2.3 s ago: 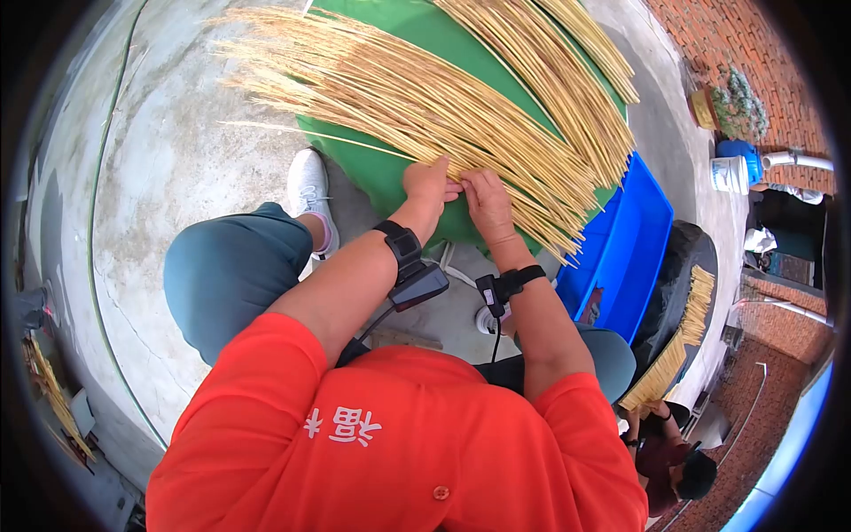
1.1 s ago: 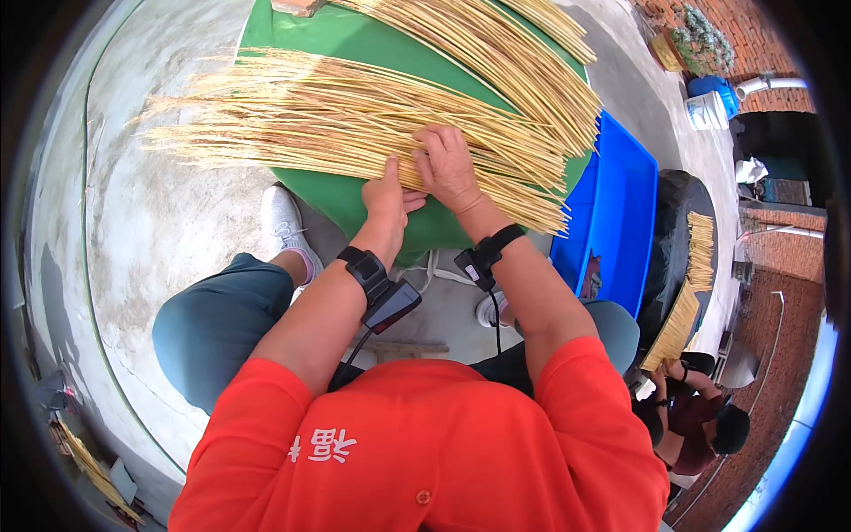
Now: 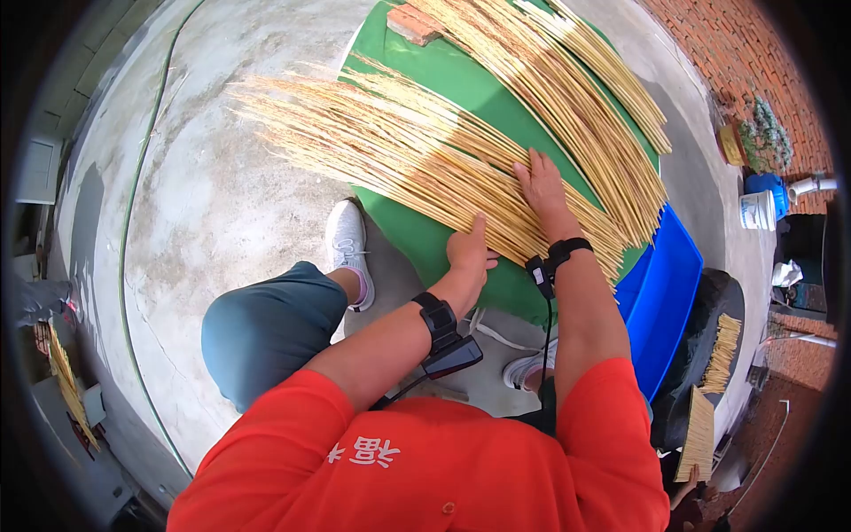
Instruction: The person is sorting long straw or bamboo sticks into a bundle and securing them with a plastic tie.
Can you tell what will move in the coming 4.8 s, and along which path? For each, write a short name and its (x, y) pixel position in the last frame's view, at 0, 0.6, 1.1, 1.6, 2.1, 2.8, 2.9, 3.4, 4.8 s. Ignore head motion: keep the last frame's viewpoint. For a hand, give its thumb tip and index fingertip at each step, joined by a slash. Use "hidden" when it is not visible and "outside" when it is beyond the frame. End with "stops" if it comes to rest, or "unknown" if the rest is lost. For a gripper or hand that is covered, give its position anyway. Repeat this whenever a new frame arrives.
loose bunch of long straw stalks: (439, 162) (406, 175) (380, 181) (432, 114) (453, 147) (463, 159) (477, 164) (499, 192) (487, 165)
left hand: (481, 210)/(484, 230) (477, 202)/(480, 214) (468, 213)/(472, 220) (480, 165)/(480, 167) (475, 188)/(465, 188) (465, 188)/(454, 200) (462, 188)/(457, 206) (476, 134)/(484, 135) (477, 152)/(485, 146)
right hand: (515, 162)/(533, 146) (493, 208)/(510, 197) (477, 249)/(468, 215) (509, 180)/(510, 144) (521, 167)/(524, 137) (511, 224)/(532, 190) (504, 244)/(523, 210) (522, 245)/(519, 233) (499, 234)/(527, 194)

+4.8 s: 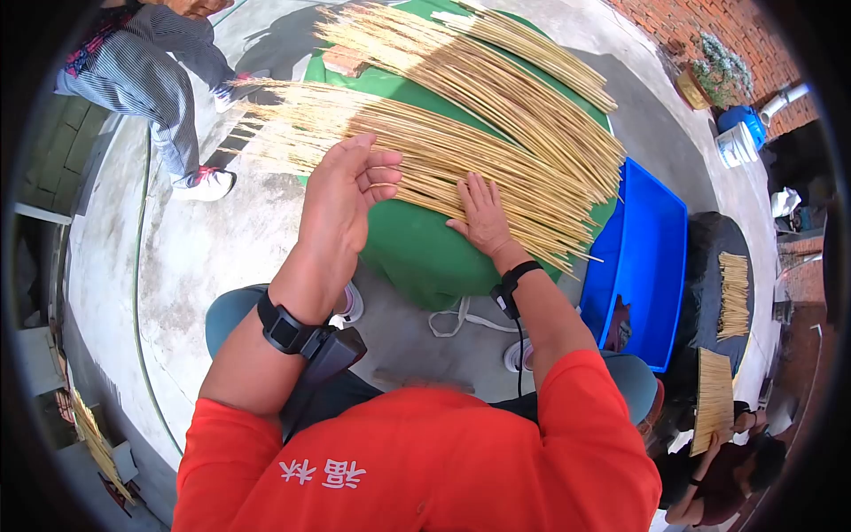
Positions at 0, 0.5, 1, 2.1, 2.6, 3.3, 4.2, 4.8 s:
loose bunch of long straw stalks: (425, 157) (425, 157) (425, 157) (391, 142) (379, 143) (404, 184) (394, 167) (434, 193)
left hand: (366, 138)/(377, 134) (445, 180)/(449, 176) (510, 282)/(510, 276) (450, 152)/(450, 159) (435, 168)/(442, 168) (475, 197)/(483, 195) (448, 194)/(453, 197) (441, 215)/(438, 218)
right hand: (449, 217)/(464, 176) (442, 228)/(448, 187) (451, 217)/(446, 185) (445, 142)/(455, 155) (437, 188)/(452, 162) (473, 226)/(476, 178) (481, 187)/(476, 157) (500, 250)/(506, 217)

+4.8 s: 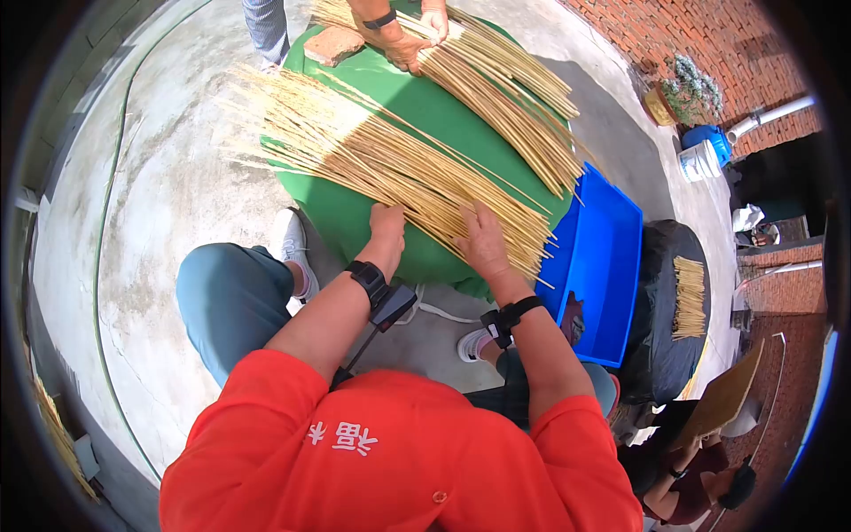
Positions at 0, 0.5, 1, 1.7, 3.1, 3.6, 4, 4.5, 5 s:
loose bunch of long straw stalks: (399, 170) (393, 196) (389, 172) stops
left hand: (401, 200)/(399, 204) (433, 186)/(430, 184) (470, 299)/(470, 290) (465, 332)/(468, 310) (450, 338)/(460, 311) (449, 339)/(460, 311) (446, 340)/(457, 312) (439, 342)/(451, 315) (420, 324)/(433, 302)
right hand: (457, 236)/(464, 204) (453, 249)/(452, 227) (448, 245)/(452, 220) (455, 245)/(452, 219) unknown

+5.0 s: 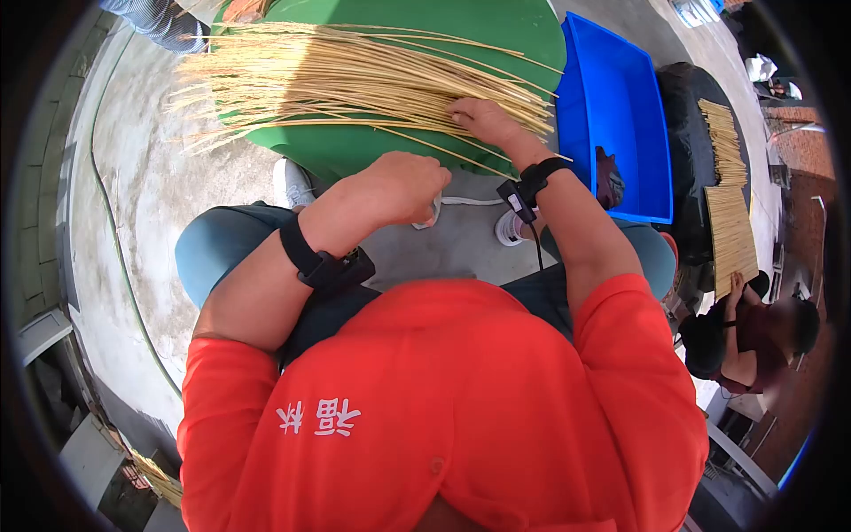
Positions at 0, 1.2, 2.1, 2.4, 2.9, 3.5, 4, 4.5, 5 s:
long white tie strip: (452, 201) (469, 200) (659, 45) hidden hidden hidden hidden hidden hidden
left hand: (424, 216)/(431, 187) (408, 220)/(405, 193) (464, 264)/(480, 247) (464, 237)/(479, 208) (447, 158)/(453, 134) outside outside unknown
right hand: (453, 114)/(449, 105) (457, 217)/(453, 210) unknown

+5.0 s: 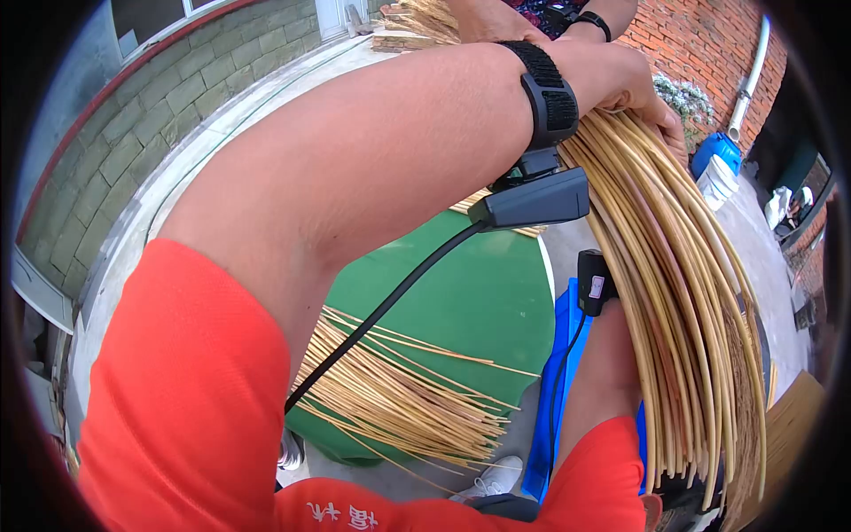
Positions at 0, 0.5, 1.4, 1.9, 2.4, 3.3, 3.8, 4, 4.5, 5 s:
long white tie strip: (577, 100) (610, 109) (674, 111) (599, 127) (544, 142) (652, 148) (664, 191) (643, 186) (573, 175) (587, 192)
left hand: (675, 126)/(660, 137) (630, 69)/(631, 75) (679, 81)/(692, 50) unknown
right hand: (661, 117)/(657, 99) (628, 102)/(627, 91) (640, 99)/(622, 95) unknown

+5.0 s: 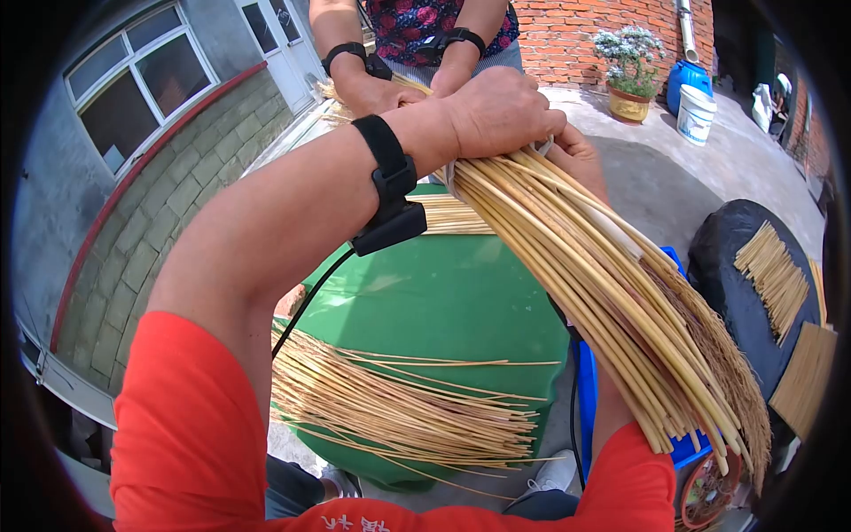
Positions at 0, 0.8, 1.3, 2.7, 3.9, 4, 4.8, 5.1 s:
long white tie strip: (455, 170) (485, 155) (536, 146) (503, 175) (414, 105) (414, 105) hidden hidden
left hand: (536, 126)/(537, 121) (569, 105)/(550, 129) (566, 113)/(552, 126) (551, 122)/(561, 111) (361, 24)/outside (249, 42)/(249, 48) (233, 387)/(242, 380) (208, 387)/(212, 387)
right hand: (538, 135)/(530, 122) (543, 175)/(537, 163) (565, 130)/(558, 119) (546, 119)/(537, 103) (569, 211)/(563, 186) (576, 266)/(575, 236) (353, 398)/(354, 373) (377, 433)/(382, 426)

